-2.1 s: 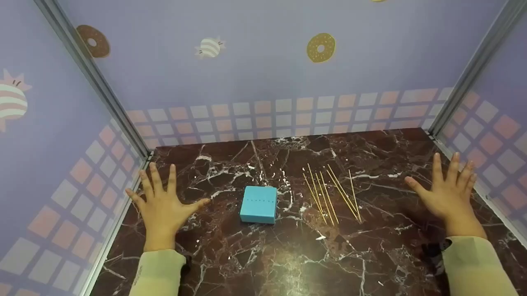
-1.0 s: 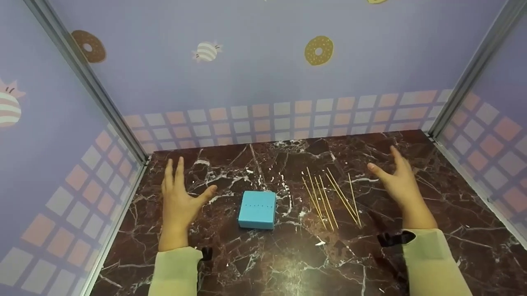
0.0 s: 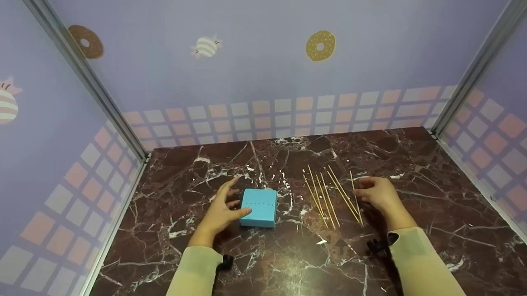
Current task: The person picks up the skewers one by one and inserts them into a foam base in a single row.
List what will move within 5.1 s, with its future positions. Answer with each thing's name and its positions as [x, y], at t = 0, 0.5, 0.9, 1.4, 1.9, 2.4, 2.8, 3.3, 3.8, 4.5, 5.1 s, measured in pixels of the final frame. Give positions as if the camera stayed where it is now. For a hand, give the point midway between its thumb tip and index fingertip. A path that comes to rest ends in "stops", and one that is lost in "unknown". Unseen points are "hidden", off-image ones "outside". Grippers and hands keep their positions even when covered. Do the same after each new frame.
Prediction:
thin bamboo skewer: [357, 197] [356, 198] [357, 199] [358, 198] [359, 199] [364, 189] [345, 177] [311, 169] [283, 171] [259, 164] [247, 172]
left hand: [241, 189] [247, 196] stops
right hand: [353, 184] [351, 188] [352, 190] [354, 190] [356, 195] [358, 186] [341, 176] [309, 168] [281, 172] [255, 165] [243, 171]

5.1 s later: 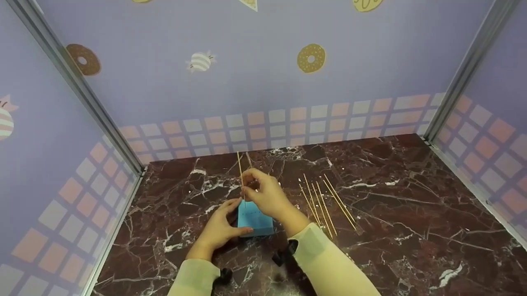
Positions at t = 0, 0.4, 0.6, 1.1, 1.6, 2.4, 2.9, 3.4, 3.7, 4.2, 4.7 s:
right hand: [238, 182] [236, 186] [236, 187] [234, 189] [233, 192] [235, 193] [235, 195] [234, 192] [240, 187] [267, 188] [305, 180]

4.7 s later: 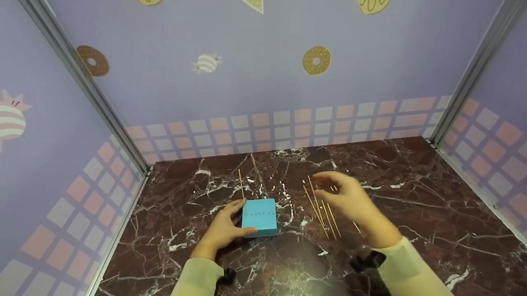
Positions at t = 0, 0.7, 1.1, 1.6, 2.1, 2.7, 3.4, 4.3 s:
right hand: [309, 182] [347, 186] [347, 196] [344, 200] [346, 201] [347, 200] [351, 203] [352, 198]

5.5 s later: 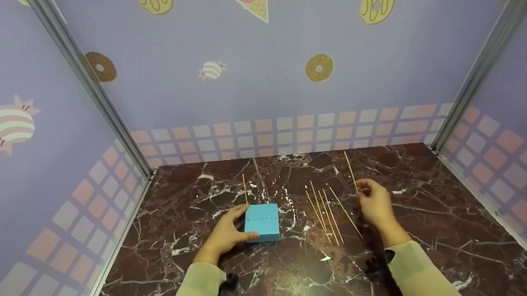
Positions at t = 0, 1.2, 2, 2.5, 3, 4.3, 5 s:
thin bamboo skewer: [355, 183] [308, 179] [275, 184] [263, 181] [259, 184] [252, 194] [251, 195]
right hand: [353, 186] [304, 174] [272, 187] [260, 186] [254, 188] [248, 199] [248, 202]

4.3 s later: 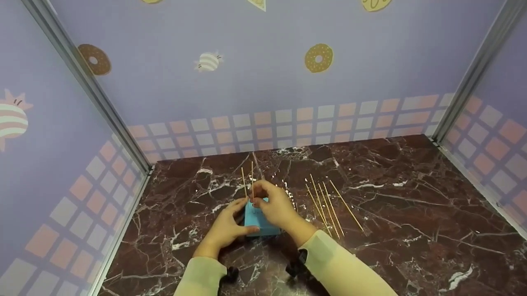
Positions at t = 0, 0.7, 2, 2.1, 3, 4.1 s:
right hand: [248, 193] [248, 196] [246, 199] [246, 199] [247, 199] [288, 191]

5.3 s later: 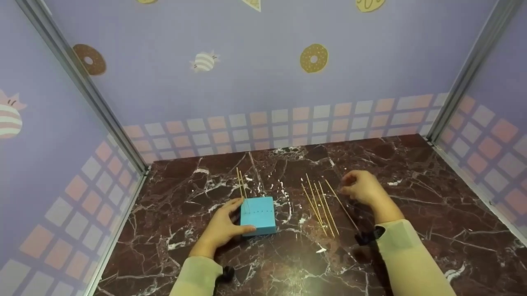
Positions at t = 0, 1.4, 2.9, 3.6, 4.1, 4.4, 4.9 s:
thin bamboo skewer: [342, 205] [343, 202] [338, 176] [330, 175] [308, 176] [295, 172] [276, 169]
right hand: [338, 184] [340, 202] [336, 175] [327, 174] [306, 175] [294, 172] [275, 169]

